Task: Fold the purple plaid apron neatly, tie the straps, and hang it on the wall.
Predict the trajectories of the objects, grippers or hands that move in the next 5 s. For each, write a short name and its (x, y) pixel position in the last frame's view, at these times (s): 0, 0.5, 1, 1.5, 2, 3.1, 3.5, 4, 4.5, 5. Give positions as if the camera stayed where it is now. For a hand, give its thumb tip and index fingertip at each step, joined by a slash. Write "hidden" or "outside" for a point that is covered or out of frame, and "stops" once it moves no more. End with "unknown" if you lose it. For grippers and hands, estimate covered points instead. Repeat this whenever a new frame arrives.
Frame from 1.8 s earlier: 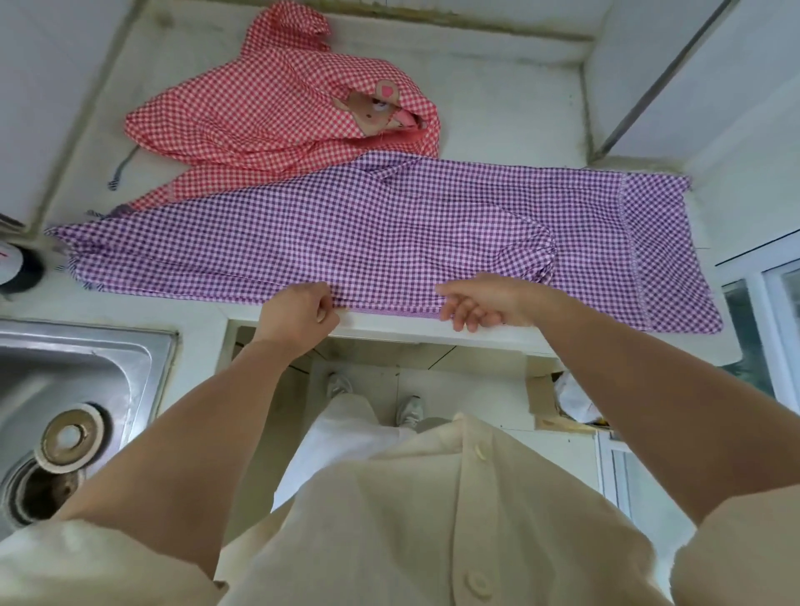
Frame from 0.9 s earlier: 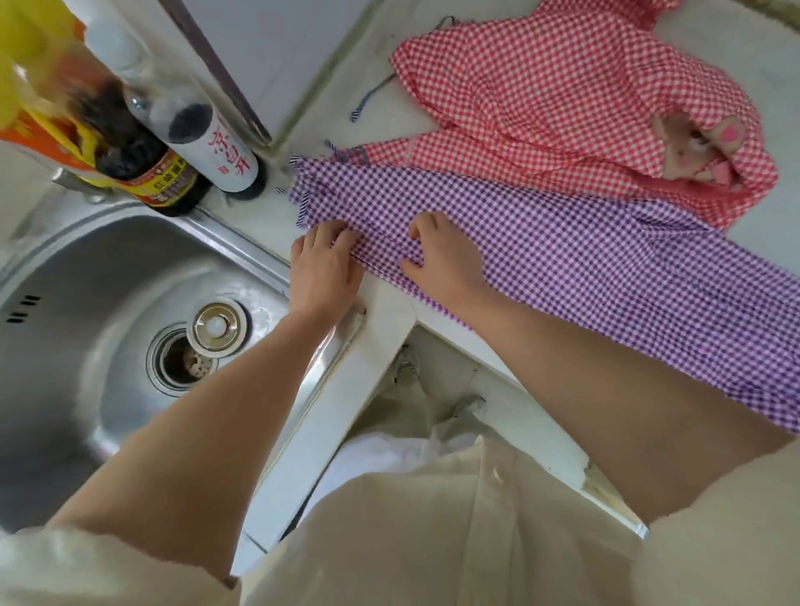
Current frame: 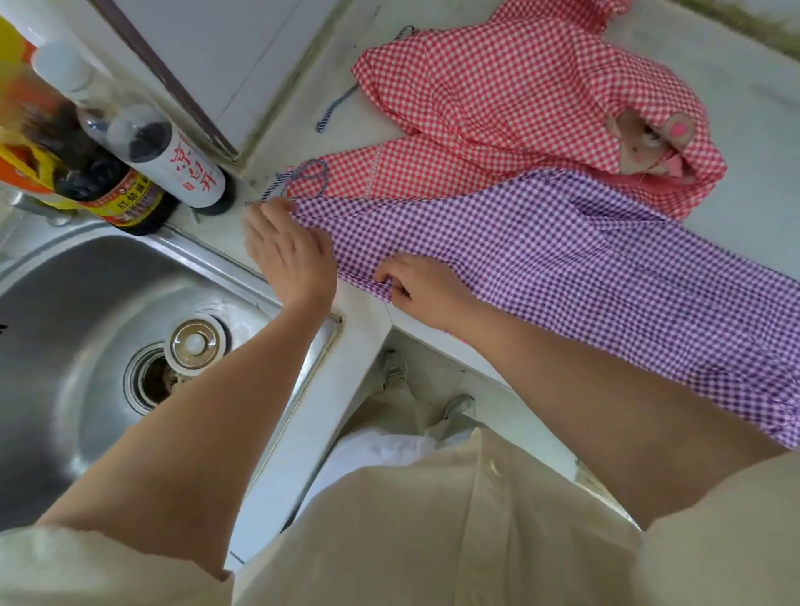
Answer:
purple plaid apron: (569, 269) (591, 285) (626, 319) (632, 327) (639, 329) (581, 287) (592, 299) (613, 308) (613, 301) (613, 301)
left hand: (306, 239)/(293, 214) (440, 262)/(437, 252) (527, 344)/(511, 314) (508, 346)/(512, 339) (546, 343)/(543, 317) (542, 262)/(546, 214) (542, 298)/(556, 255) (472, 296)/(467, 252) (360, 273)/(322, 269) (371, 253)/(354, 254)
right hand: (393, 286)/(380, 276) (539, 296)/(525, 298) (661, 412)/(650, 439) (753, 430)/(739, 445) (763, 422)/(763, 434) (596, 295)/(631, 271) (669, 356)/(714, 344) (537, 301)/(551, 265) (501, 307)/(520, 266) (467, 312)/(481, 267)

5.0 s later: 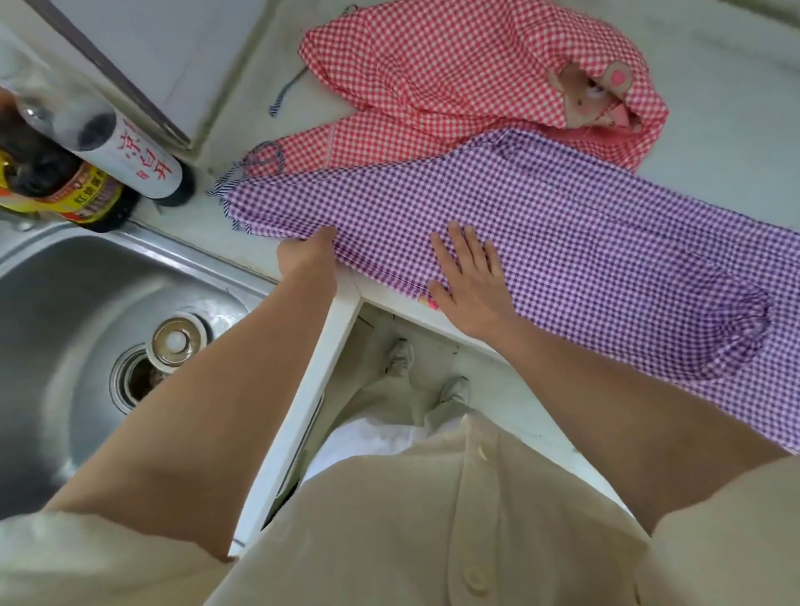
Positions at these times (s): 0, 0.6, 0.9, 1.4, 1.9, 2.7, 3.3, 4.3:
purple plaid apron: (569, 250) (601, 268) (691, 303) (739, 323) (759, 330) (654, 278) (609, 255) (619, 258)
left hand: (332, 228)/(316, 232) (459, 185)/(451, 184) (595, 276)/(578, 273) (679, 365)/(696, 310) (691, 337)/(679, 291) (502, 232)/(485, 222) (572, 290)/(565, 247) (654, 337)/(644, 286)
right hand: (432, 277)/(442, 232) (526, 242)/(533, 226) (645, 262)/(586, 260) (748, 295)/(739, 285) outside (686, 331)/(707, 327) (690, 333)/(715, 341) outside

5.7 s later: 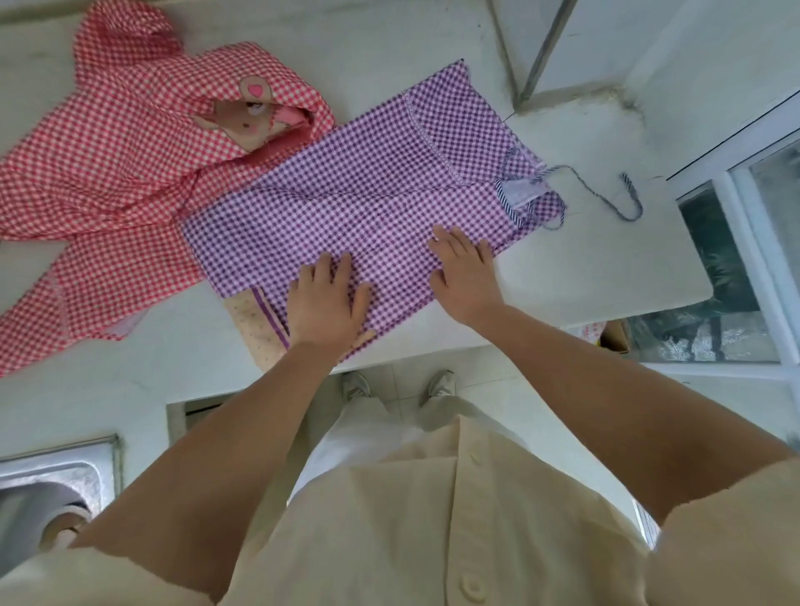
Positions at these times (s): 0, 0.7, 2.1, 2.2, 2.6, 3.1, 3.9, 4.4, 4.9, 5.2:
purple plaid apron: (369, 219) (408, 241) (438, 189) (439, 189) (431, 181) (417, 204) (477, 224) (480, 230) (471, 224) (465, 222)
left hand: (363, 278)/(341, 258) (374, 301)/(382, 258) (377, 217)/(386, 223) (393, 266)/(389, 227) (409, 229)/(404, 219) (360, 220)/(349, 216) (454, 289)/(432, 275) (441, 270)/(423, 286) (428, 257)/(419, 274) (385, 274)/(385, 285)
right hand: (434, 269)/(430, 237) (467, 303)/(449, 264) (528, 206)/(511, 233) (530, 199)/(511, 227) (512, 209)/(507, 200) (493, 231)/(494, 224) (563, 234)/(561, 217) (569, 205)/(562, 179) (564, 193)/(562, 189) (558, 190)/(558, 190)

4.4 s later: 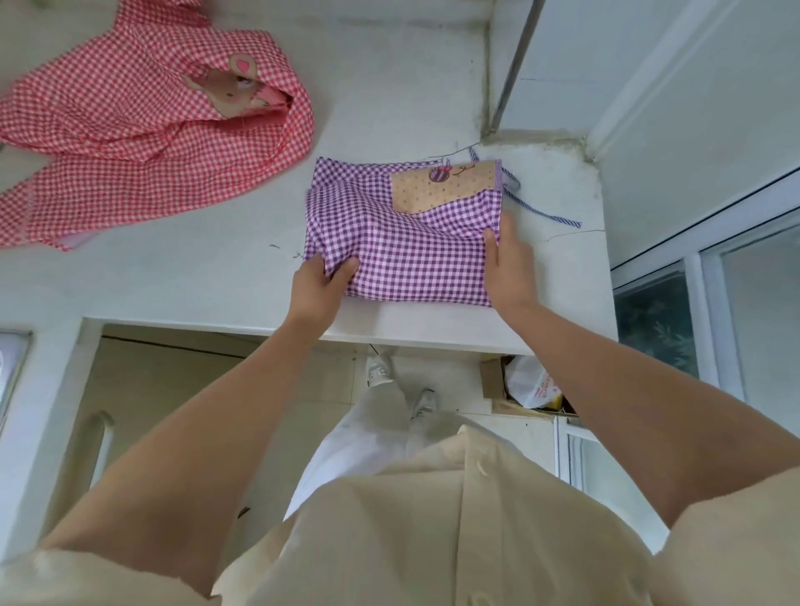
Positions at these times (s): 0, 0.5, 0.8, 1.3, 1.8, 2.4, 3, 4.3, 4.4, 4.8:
purple plaid apron: (402, 232) (404, 228) (401, 225) (405, 223) (399, 229) (403, 232) (403, 230) (413, 249) (416, 252) (413, 260)
left hand: (354, 258)/(341, 271) (354, 247)/(343, 261) (312, 253)/(313, 265) (410, 229)/(406, 198) (360, 228)/(335, 196) (331, 227)/(301, 226) (338, 219)/(330, 224) (350, 257)/(343, 256) (350, 258)/(342, 262) (332, 263)/(317, 294)
right hand: (491, 229)/(494, 206) (497, 221)/(501, 218) (494, 218)/(500, 219) (419, 219)/(418, 183) (441, 211)/(447, 182) (470, 214)/(518, 201) (459, 213)/(466, 217) (493, 244)/(491, 242) (497, 252)/(492, 257) (499, 255)/(497, 271)

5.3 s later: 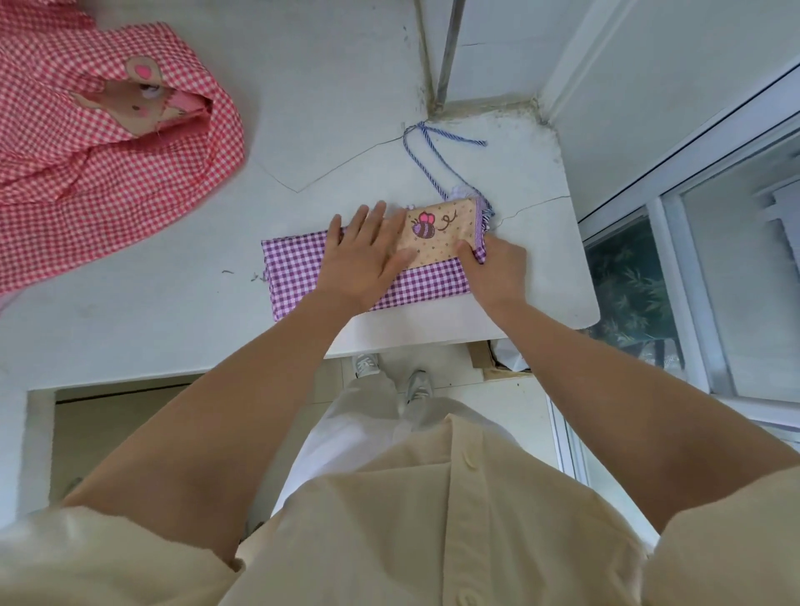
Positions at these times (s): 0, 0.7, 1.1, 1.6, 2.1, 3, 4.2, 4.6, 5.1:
purple plaid apron: (378, 262) (357, 253) (361, 264) (346, 261) (342, 220) (337, 215) (330, 193) (329, 203) (320, 234)
left hand: (406, 248)/(398, 210) (348, 238)/(309, 246) (330, 287)/(355, 264) (331, 323)/(341, 269) (322, 249)/(306, 278) (359, 263)/(350, 218) (305, 159)/(294, 196) (305, 171)/(265, 180) (337, 222)/(326, 232)
right hand: (463, 240)/(475, 264) (398, 269)/(360, 244) (408, 284)/(365, 267) (394, 321)/(367, 260) (371, 252)/(387, 269) (377, 186)/(386, 221) (345, 170)/(361, 168) (349, 186)/(370, 193) (351, 232)/(364, 253)

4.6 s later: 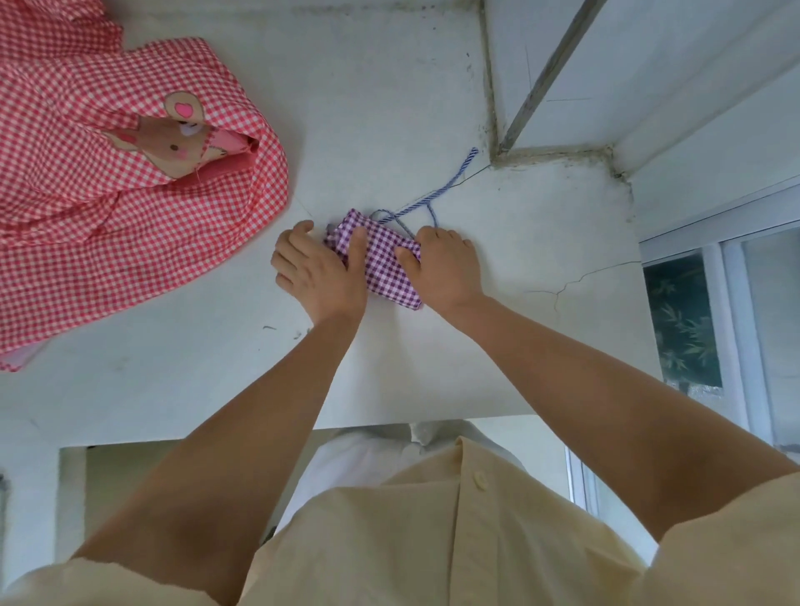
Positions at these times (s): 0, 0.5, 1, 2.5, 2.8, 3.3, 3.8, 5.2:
purple plaid apron: (379, 257) (375, 304) (395, 373) (384, 519) (387, 544) (345, 460) (318, 434) (381, 491)
left hand: (358, 227)/(311, 230) (396, 295)/(378, 296) (409, 388)/(403, 357) (387, 540)/(373, 487) (391, 559)/(386, 512) (336, 530)/(336, 441) (303, 449)/(298, 421) (375, 466)/(350, 475)
right hand: (402, 241)/(422, 244) (410, 306)/(421, 326) (469, 341)/(459, 346) (364, 474)/(386, 462) (364, 493)/(387, 502) (420, 424)/(407, 431) (395, 462)/(382, 462) (382, 463)/(396, 463)

